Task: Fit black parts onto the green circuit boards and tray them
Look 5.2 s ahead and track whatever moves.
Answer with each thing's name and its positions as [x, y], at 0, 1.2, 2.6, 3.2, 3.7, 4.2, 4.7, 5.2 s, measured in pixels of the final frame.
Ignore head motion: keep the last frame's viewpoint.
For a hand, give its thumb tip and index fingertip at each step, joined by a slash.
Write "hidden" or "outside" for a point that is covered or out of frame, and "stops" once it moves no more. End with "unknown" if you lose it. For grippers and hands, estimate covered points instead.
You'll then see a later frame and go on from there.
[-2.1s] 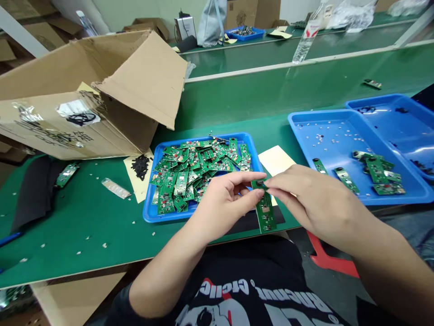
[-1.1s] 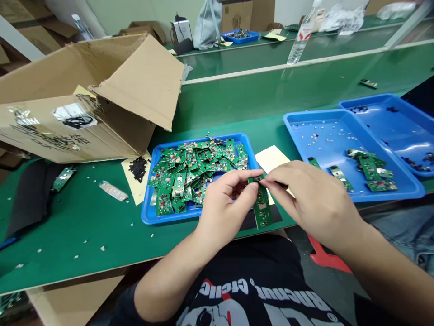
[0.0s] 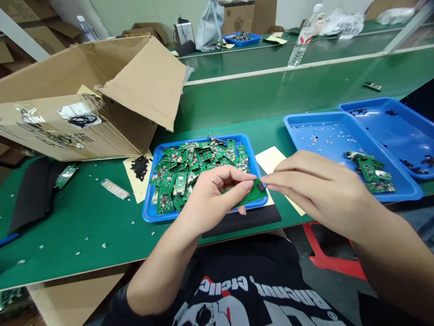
green circuit board: [250, 193] [251, 184] [256, 171] [255, 186] [245, 189] [245, 175] [246, 174] [234, 199]
thin black foam strip: [262, 186] [279, 184] [278, 177] [262, 164] [268, 186] [260, 181] [268, 169] [263, 200]
left hand: [259, 188]/[255, 190] [265, 193]/[257, 185] [274, 191]/[261, 165] [255, 170]/[272, 159] [258, 179]/[255, 182] [251, 160]/[249, 167] [251, 164]/[249, 167] [254, 151]/[264, 176]
right hand: [277, 185]/[263, 187] [270, 180]/[261, 186] [274, 174]/[270, 185] [267, 170]/[267, 178] [268, 183]/[286, 188] [266, 188]/[257, 192] [277, 174]/[267, 173] [276, 191]/[257, 202]

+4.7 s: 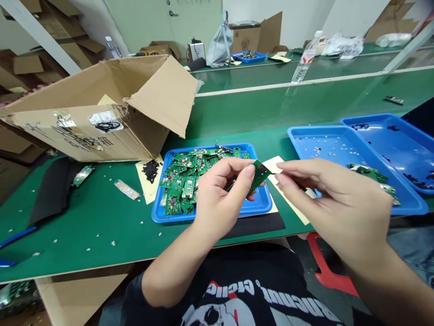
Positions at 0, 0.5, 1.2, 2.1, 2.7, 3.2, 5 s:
green circuit board: [255, 177] [244, 199] [258, 183] [259, 192] [280, 167] [281, 178] hidden
thin black foam strip: [275, 174] [270, 200] [262, 180] [266, 192] [266, 182] hidden [255, 178]
left hand: [260, 168]/[258, 171] [263, 158]/[271, 180] [268, 189]/[262, 180] [265, 198]/[266, 191] [269, 192]/[271, 168] [265, 179]/[281, 162] [261, 184]/[255, 182]
right hand: [282, 178]/[274, 177] [282, 193]/[265, 202] [278, 184]/[263, 179] [275, 185]/[270, 185] [278, 184]/[273, 189] [276, 178]/[272, 183] unknown

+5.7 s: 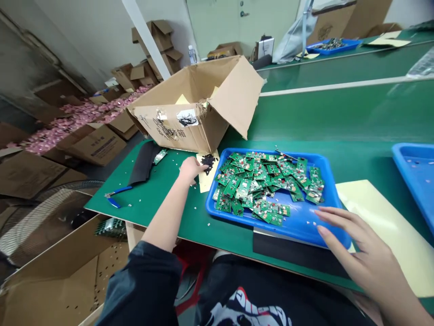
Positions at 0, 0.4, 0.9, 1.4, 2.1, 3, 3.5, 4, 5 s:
thin black foam strip: hidden hidden hidden hidden hidden [353, 260] [398, 288] outside [423, 257]
black foam sheet on yellow backing: [302, 252] [302, 252] [319, 266] [319, 270] [318, 272] [323, 265] [320, 252] [331, 252] [331, 252]
left hand: [206, 162]/[202, 161] [253, 241]/[249, 239] [265, 264]/[267, 248] [266, 265]/[266, 245] [264, 262]/[267, 243] [321, 316]/[313, 272] [293, 280]/[303, 254] [286, 184]/[291, 189] [376, 236]/[344, 212]
right hand: [320, 236]/[314, 223] [272, 261]/[265, 242] [276, 265]/[270, 251] [272, 259]/[269, 262] [271, 262]/[261, 257] [374, 258]/[370, 261] unknown

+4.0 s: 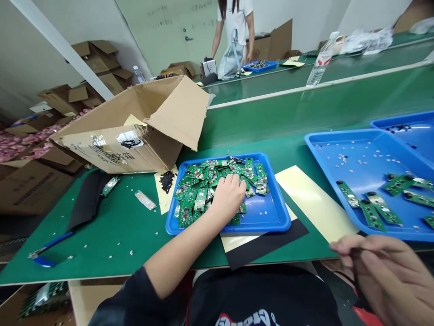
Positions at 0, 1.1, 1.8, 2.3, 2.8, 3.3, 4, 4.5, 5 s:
green circuit board: hidden [276, 210] [286, 220] [291, 234] [292, 230] [292, 223] [289, 223] [276, 242] [268, 221]
thin black foam strip: [357, 272] [314, 224] [384, 212] [391, 218] [397, 225] [301, 203] [300, 201] [304, 233] [295, 229]
left hand: [239, 188]/[243, 191] [285, 218]/[267, 204] [287, 213]/[287, 192] [295, 217]/[299, 206] [293, 215]/[298, 206] [292, 208]/[294, 194] [293, 205]/[295, 194] [302, 238]/[313, 199] [280, 177]/[286, 182]
right hand: [363, 261]/[361, 257] [293, 214]/[298, 196] [307, 227]/[300, 232] [305, 222]/[303, 231] [303, 221]/[302, 234] [312, 209]/[303, 205] [315, 207]/[314, 215] [313, 226]/[293, 214] [305, 227]/[292, 231]

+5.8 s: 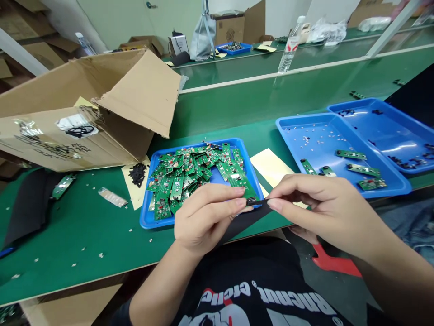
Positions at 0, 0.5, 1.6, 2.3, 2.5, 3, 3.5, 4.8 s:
green circuit board: [250, 201] [250, 203] hidden hidden hidden hidden [225, 231] [240, 208]
thin black foam strip: [261, 201] [266, 200] [256, 183] [258, 186] [258, 187] [265, 171] [260, 210] [256, 203]
left hand: [244, 206]/[245, 210] [241, 211]/[247, 216] [267, 196]/[243, 175] [273, 209]/[253, 186] [268, 213]/[263, 180] [254, 191]/[257, 159] [247, 212]/[274, 191] [236, 206]/[244, 210]
right hand: [272, 200]/[270, 210] [278, 196]/[278, 209] [268, 187]/[268, 204] [272, 183]/[268, 202] [275, 183]/[266, 198] [277, 178]/[268, 181] [269, 206]/[246, 201] [266, 199]/[267, 212]

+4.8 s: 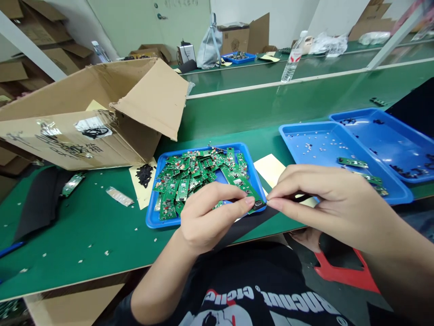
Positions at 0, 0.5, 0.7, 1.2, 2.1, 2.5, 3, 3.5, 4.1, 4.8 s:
green circuit board: [252, 205] [254, 185] [256, 183] [251, 190] [283, 183] [325, 187] [318, 180] stops
green circuit board: hidden hidden hidden hidden hidden hidden hidden hidden [252, 200] [249, 213]
thin black foam strip: [263, 203] [269, 199] [253, 191] [264, 193] hidden hidden hidden [282, 188] [272, 190] [258, 192]
left hand: [244, 205]/[252, 209] [260, 214]/[254, 189] [263, 211]/[253, 173] [253, 200]/[263, 177] [273, 171]/[281, 166] [325, 169]/[327, 168] [242, 167]/[245, 165] [230, 165]/[235, 166] [244, 210]/[252, 190] [251, 206]/[255, 196]
right hand: [273, 199]/[274, 212] [262, 196]/[256, 203] [267, 194]/[254, 196] [262, 192]/[258, 201] [320, 163]/[315, 167] [343, 200]/[344, 201] [312, 198]/[314, 199] [278, 191]/[282, 190] [250, 190]/[256, 189] [263, 197]/[259, 195]

